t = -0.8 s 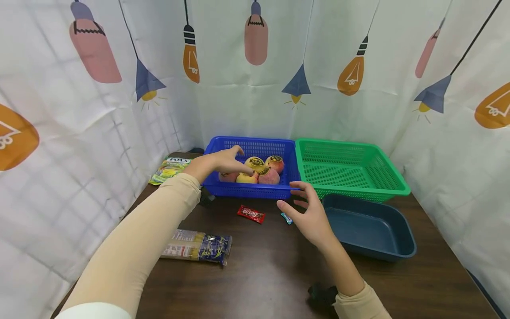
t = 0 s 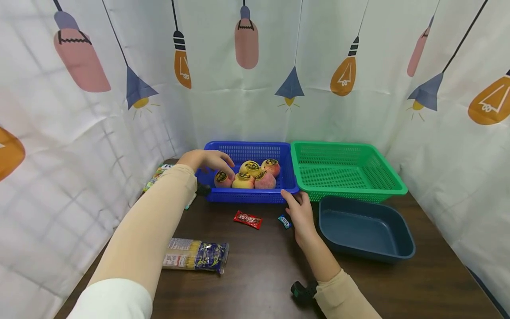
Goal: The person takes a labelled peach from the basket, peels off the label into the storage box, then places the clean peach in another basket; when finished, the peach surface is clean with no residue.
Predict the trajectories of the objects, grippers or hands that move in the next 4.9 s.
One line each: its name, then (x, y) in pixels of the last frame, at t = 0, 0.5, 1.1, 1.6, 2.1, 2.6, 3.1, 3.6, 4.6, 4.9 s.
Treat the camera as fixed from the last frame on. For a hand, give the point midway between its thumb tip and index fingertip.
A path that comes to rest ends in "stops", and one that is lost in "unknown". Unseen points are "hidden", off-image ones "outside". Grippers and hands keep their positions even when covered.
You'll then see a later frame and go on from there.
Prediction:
pink peach: (223, 180) (224, 178) (223, 179) (223, 170) (238, 159) (260, 191) (265, 223) (262, 223) (249, 212) (250, 213)
round black and gold label: (221, 177) (221, 177) (219, 177) (220, 170) (234, 157) (249, 193) (258, 222) (260, 223) (259, 213) (258, 215)
left hand: (226, 172) (223, 173) (224, 176) (222, 165) (237, 157) (257, 189) (259, 222) (258, 222) (249, 211) (247, 213)
right hand: (281, 190) (282, 189) (282, 189) (283, 189) (282, 189) (282, 189) (282, 189) (284, 191) (250, 213) (254, 214)

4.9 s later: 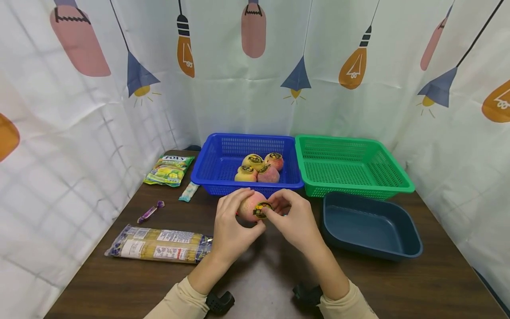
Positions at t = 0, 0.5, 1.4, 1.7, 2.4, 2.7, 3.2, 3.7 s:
pink peach: (253, 207) (251, 208) (252, 211) (251, 211) (253, 213) (253, 214) (252, 216) (252, 219)
round black and gold label: (262, 210) (266, 210) (324, 206) (337, 215) (343, 227) (345, 229) stops
right hand: (258, 209) (264, 209) (322, 203) (333, 213) (338, 224) (336, 225) (352, 192) (391, 167)

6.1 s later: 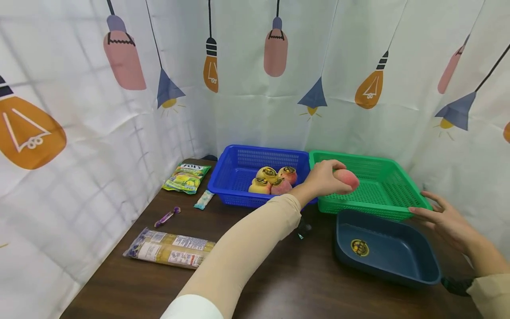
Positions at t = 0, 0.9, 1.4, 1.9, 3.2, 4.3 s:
pink peach: (346, 181) (367, 182) stops
yellow peach: (267, 175) (267, 175) (267, 175) (267, 175) (267, 175) (272, 154)
left hand: (344, 179) (346, 189) (336, 180) (308, 163) (267, 170) (269, 149)

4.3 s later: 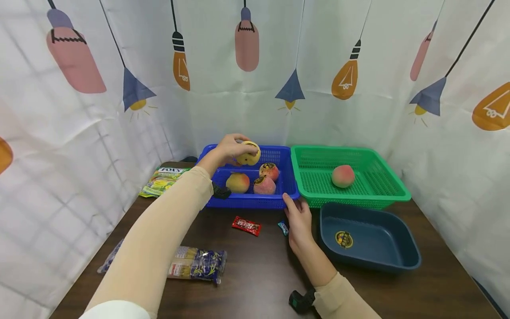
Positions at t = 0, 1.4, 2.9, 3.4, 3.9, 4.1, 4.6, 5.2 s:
yellow peach: (249, 153) (258, 226) (252, 223) (253, 225) (251, 225) (251, 225) (254, 227) (254, 229)
round black and gold label: hidden (251, 221) (256, 226) (257, 228) (259, 233) (260, 230) (287, 222) (336, 231)
left hand: (246, 147) (252, 220) (251, 225) (252, 228) stops
right hand: (282, 194) (283, 194) (244, 229) (248, 233) (255, 232) (259, 230) (287, 222) (330, 228)

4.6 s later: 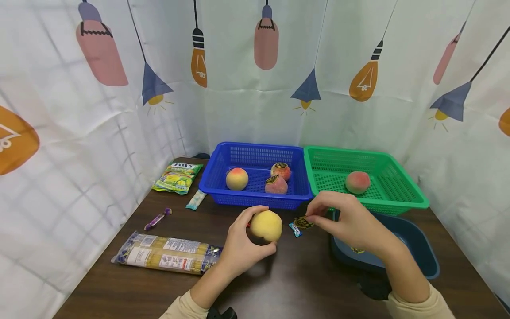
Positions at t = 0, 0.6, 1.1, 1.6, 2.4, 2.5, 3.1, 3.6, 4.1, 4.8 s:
yellow peach: (266, 227) (266, 228) (266, 229) (267, 229) (268, 230) (268, 230) (269, 231) (277, 238) (316, 223) (333, 176)
round black and gold label: (303, 222) (351, 235) (351, 243) (350, 241) (350, 245) stops
left hand: (265, 228) (266, 230) (265, 231) (266, 231) (267, 231) (267, 232) (268, 233) (278, 240) (316, 224) (333, 176)
right hand: (302, 223) (344, 232) (345, 242) (345, 241) (401, 186) (405, 183) (412, 188) stops

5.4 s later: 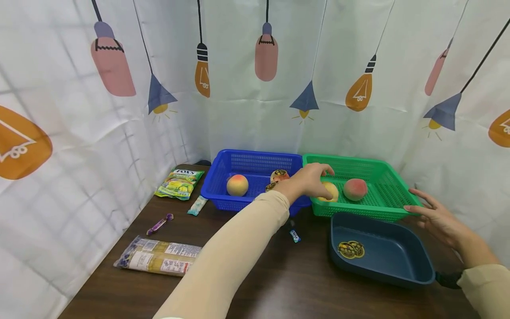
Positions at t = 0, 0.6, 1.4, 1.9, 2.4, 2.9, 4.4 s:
yellow peach: (328, 192) (353, 193) stops
yellow peach with red blush: (237, 185) (237, 185) (237, 185) (237, 185) (237, 185) (237, 185) (251, 171)
left hand: (329, 187) (330, 192) (300, 181) (275, 175) (253, 175) (241, 179) (247, 167)
right hand: (405, 196) (405, 198) (371, 201) (321, 221) (295, 220) (294, 205) (293, 200)

